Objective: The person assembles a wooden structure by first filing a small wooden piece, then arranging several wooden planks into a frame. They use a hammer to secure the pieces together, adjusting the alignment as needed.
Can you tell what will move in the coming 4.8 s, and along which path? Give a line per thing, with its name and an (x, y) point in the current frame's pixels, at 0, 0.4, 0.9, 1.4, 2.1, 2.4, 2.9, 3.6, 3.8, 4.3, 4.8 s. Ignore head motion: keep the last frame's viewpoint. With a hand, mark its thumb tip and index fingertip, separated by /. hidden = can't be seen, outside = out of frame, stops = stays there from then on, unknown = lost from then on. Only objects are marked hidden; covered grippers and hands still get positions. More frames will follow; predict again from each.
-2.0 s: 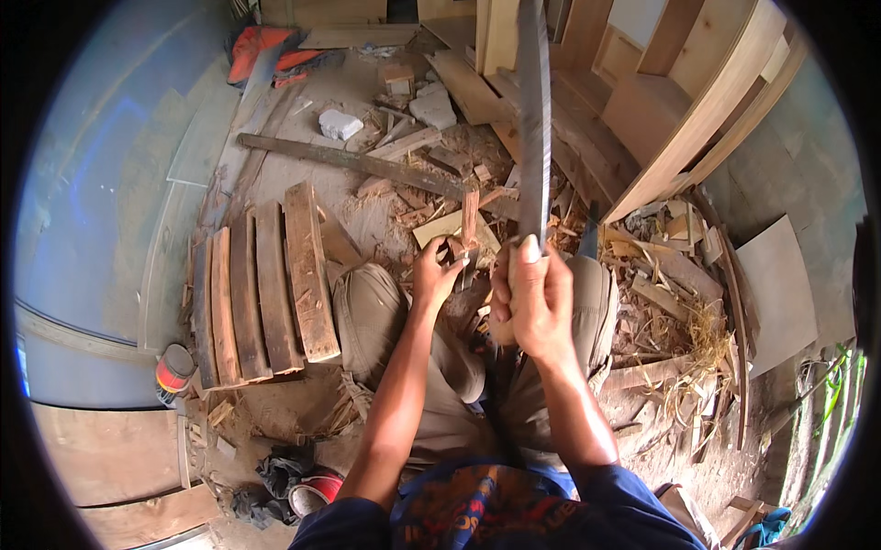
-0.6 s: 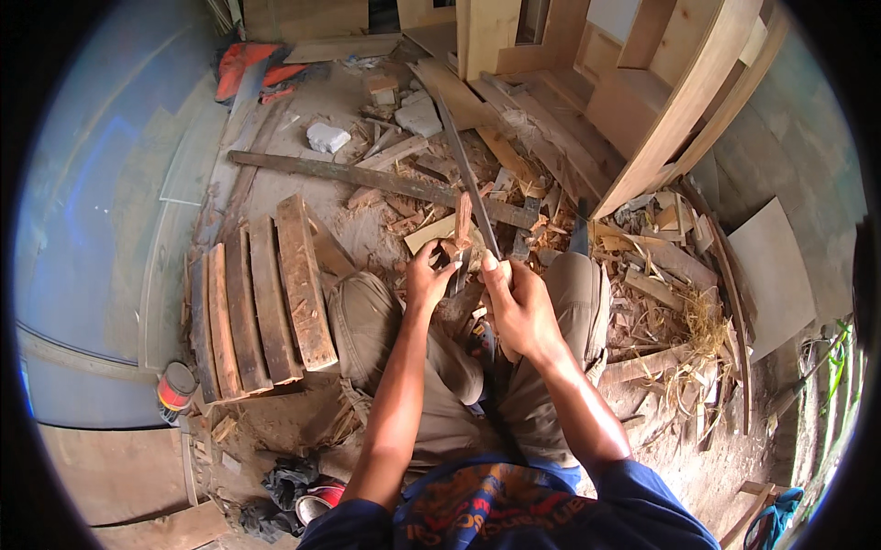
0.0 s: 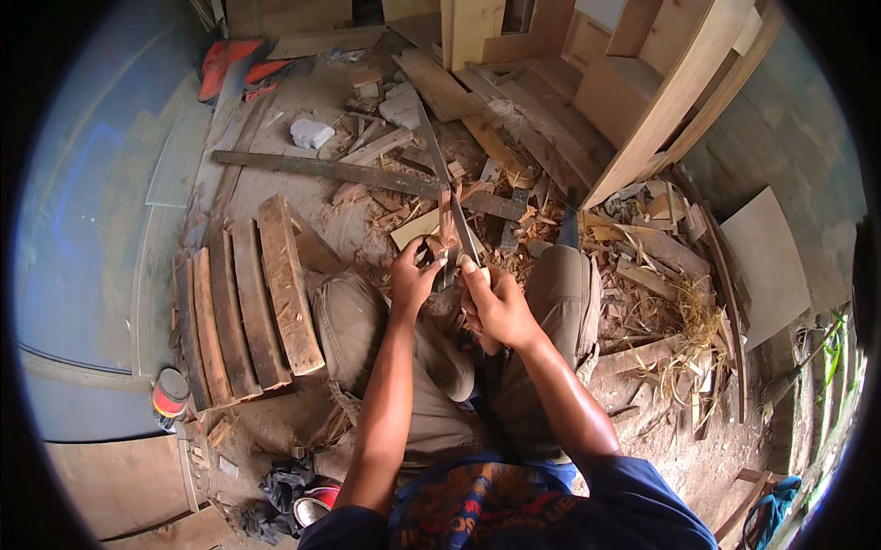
machete with wooden handle: (453, 206) (507, 184) (467, 217) (456, 257) (442, 259) (428, 260) (427, 197) (439, 198) (402, 248) (403, 204) (423, 194)
short weathered wooden beam with notched end: (445, 247) (441, 245) (444, 248) (447, 250) (426, 242) (410, 241) (415, 265) (407, 267) (399, 259) (401, 260) (407, 259)
left hand: (446, 259)/(428, 236) (437, 258)/(419, 238) (452, 265)/(425, 243) (453, 267)/(425, 248) (434, 256)/(411, 240) (388, 212)/(372, 182) (385, 238)/(386, 219) (363, 250)/(359, 234) (377, 244)/(372, 227) (359, 237)/(354, 222) (364, 233)/(358, 218)
right hand: (467, 263)/(466, 291) (508, 242)/(484, 270) (468, 284)/(466, 304) (459, 270)/(466, 296) (448, 284)/(448, 311) (434, 296)/(437, 319) (423, 297)/(425, 306) (432, 296)/(429, 316) (418, 311)/(423, 329) (410, 301)/(419, 311) (417, 304)/(424, 309)

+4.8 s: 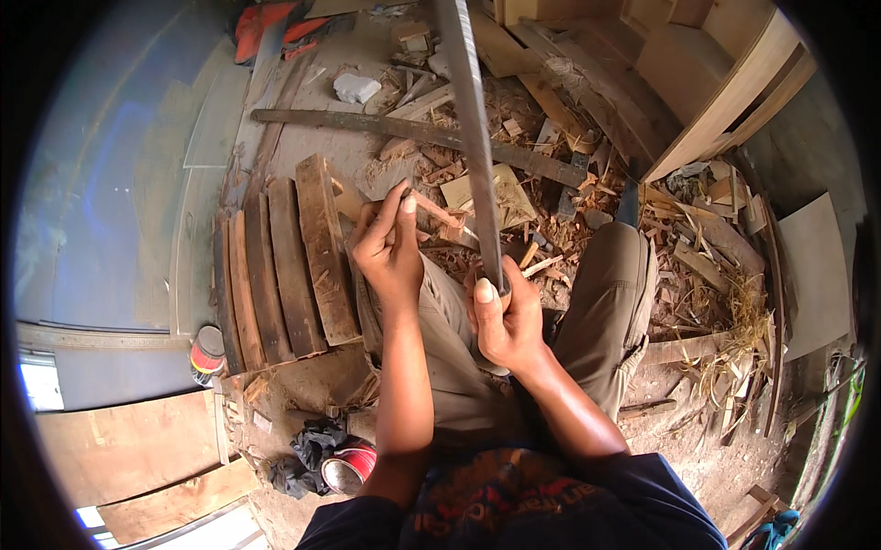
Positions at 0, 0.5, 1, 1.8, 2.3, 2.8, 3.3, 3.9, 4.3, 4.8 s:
machete with wooden handle: (478, 158) (469, 224) (468, 250) (482, 209) (481, 185) (500, 193) (467, 227) (470, 189) (465, 214) (478, 187)
left hand: (409, 200)/(404, 183) (413, 197)/(408, 179) (406, 190)/(403, 174) (433, 185)/(425, 173) (406, 202)/(398, 195) (416, 183)/(405, 162) (434, 181)/(425, 175) (409, 194)/(407, 196) stops
right hand: (465, 281)/(473, 285) (473, 279)/(478, 296) (471, 286)/(480, 306) (472, 281)/(484, 286) (464, 281)/(477, 287) (479, 280)/(490, 286) (477, 285)/(472, 306) (485, 271)/(475, 298) (483, 273)/(479, 304) (482, 276)/(474, 296)

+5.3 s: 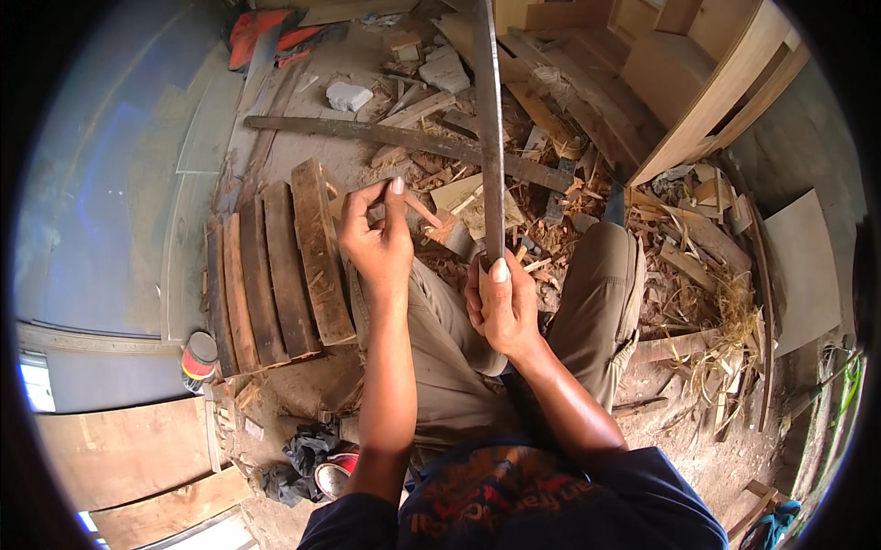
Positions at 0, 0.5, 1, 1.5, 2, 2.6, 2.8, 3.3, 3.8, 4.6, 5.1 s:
machete with wooden handle: (491, 158) (500, 183) (475, 235) (479, 221) (470, 220) (472, 223) (492, 217) (518, 182) (482, 202) (500, 177) (477, 210)
short weathered wooden beam with notched end: (443, 228) (443, 227) (453, 224) (445, 227) (454, 225) (456, 251) (456, 231) (444, 240) stops
left hand: (396, 187)/(391, 188) (394, 177)/(390, 180) (402, 175)/(399, 182) (402, 171)/(403, 160) (433, 173)/(422, 164) (431, 211)/(435, 196) (432, 169)/(428, 157) (411, 199)/(400, 188) (401, 203)/(394, 194) (387, 192)/(379, 181) (396, 187)/(394, 175)
right hand: (492, 265)/(475, 284) (493, 277)/(478, 296) (479, 291)/(472, 301) (490, 276)/(481, 300) (478, 283)/(472, 306) (485, 276)/(474, 302) (497, 267)/(484, 295) (501, 293)/(469, 300) (463, 300)/(458, 315) (474, 304)/(462, 311) (484, 295)/(473, 312)

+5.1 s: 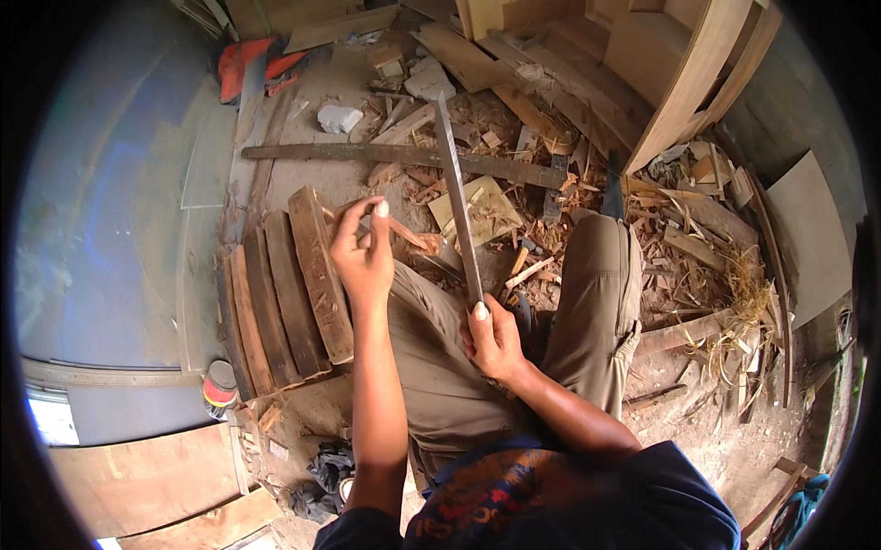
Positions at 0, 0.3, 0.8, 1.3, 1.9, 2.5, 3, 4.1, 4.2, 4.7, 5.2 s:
machete with wooden handle: (461, 220) (483, 227) (464, 172) (455, 171) (441, 252) (452, 206) (458, 197) (485, 243) (486, 247) (494, 197) (458, 258)
left hand: (380, 208)/(378, 196) (400, 208)/(396, 193) (376, 212)/(373, 201) (376, 215)/(374, 208) (393, 205)/(389, 197) (373, 206)/(372, 199) (372, 210)/(371, 203) (413, 204)/(407, 190) (411, 201)/(405, 187) (402, 200)/(388, 205) (397, 205)/(384, 214)
right hand: (476, 302)/(469, 320) (492, 280)/(482, 306) (475, 289)/(452, 301) (466, 285)/(453, 301) (465, 291)/(454, 325) (468, 277)/(463, 311) (465, 295)/(458, 315) (497, 296)/(500, 323) (491, 304)/(497, 328) (486, 294)/(469, 307) (464, 310)/(458, 328)

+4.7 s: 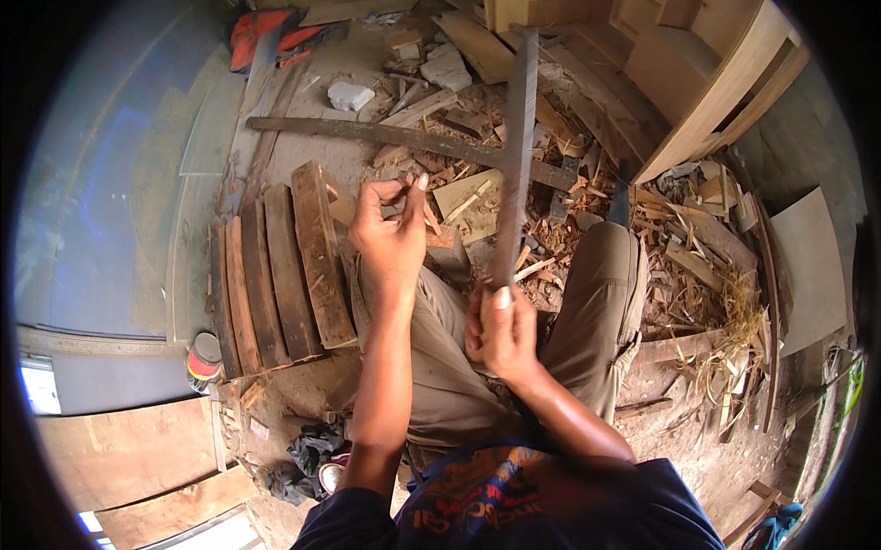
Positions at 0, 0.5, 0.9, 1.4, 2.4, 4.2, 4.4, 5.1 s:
machete with wooden handle: (515, 192) (469, 250) (492, 233) (485, 191) (456, 199) (377, 186) (351, 183) (326, 237)
short weathered wooden beam with notched end: (440, 238) (439, 241) (439, 242) (424, 250) (433, 256) (291, 295) (288, 289) (291, 304)
left hand: (418, 184)/(402, 187) (412, 189)/(398, 197) (413, 190)/(397, 196) (391, 192)/(400, 196) (305, 191)/(342, 206) (321, 284)/(277, 275) (317, 284)/(272, 278) (308, 314)/(284, 294)
right hand: (496, 291)/(475, 302) (470, 305)/(460, 322) (473, 307)/(464, 330) (436, 269)/(475, 264) (436, 274)/(459, 255) (401, 233)/(425, 224) (372, 211)/(388, 197) (363, 269)/(376, 253)

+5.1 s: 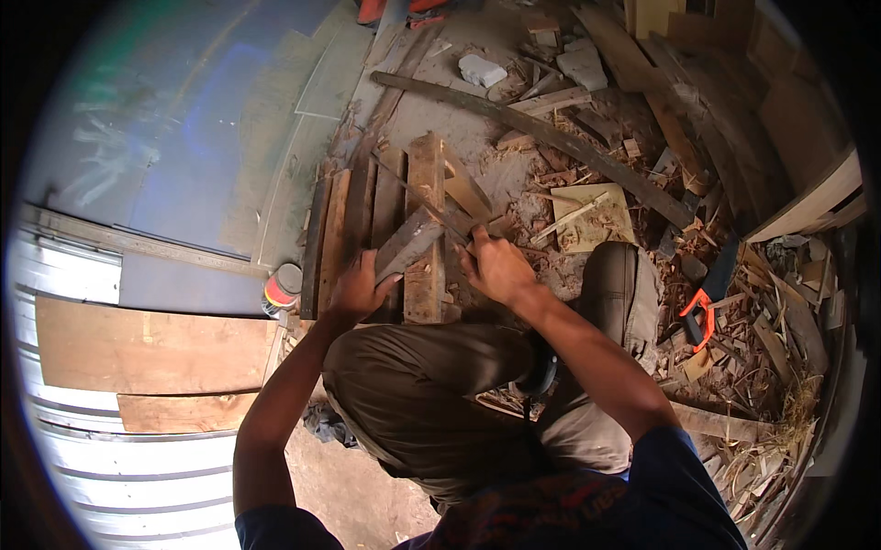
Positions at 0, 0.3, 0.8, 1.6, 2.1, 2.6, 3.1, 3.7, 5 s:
machete with wooden handle: (432, 210) (425, 130) (455, 203) (448, 201) (445, 219) (446, 223) (448, 214) (442, 159) (448, 248)
short weathered wooden beam with notched end: (381, 264) (386, 261) (388, 261) (386, 267) (384, 265) (371, 270) (365, 282) stops
left hand: (396, 277)/(377, 252) (402, 272)/(383, 246) (403, 273)/(382, 247) (400, 272)/(380, 247) (394, 272)/(377, 249) (397, 269)/(371, 245) (420, 258)/(388, 244) stops
right hand: (462, 251)/(478, 238) (457, 223)/(471, 207) (465, 247)/(477, 238) (463, 260)/(480, 249) (473, 273)/(489, 256) (472, 284)/(490, 278) (466, 274)/(484, 270) (453, 268)/(472, 260) (465, 283)/(482, 270)

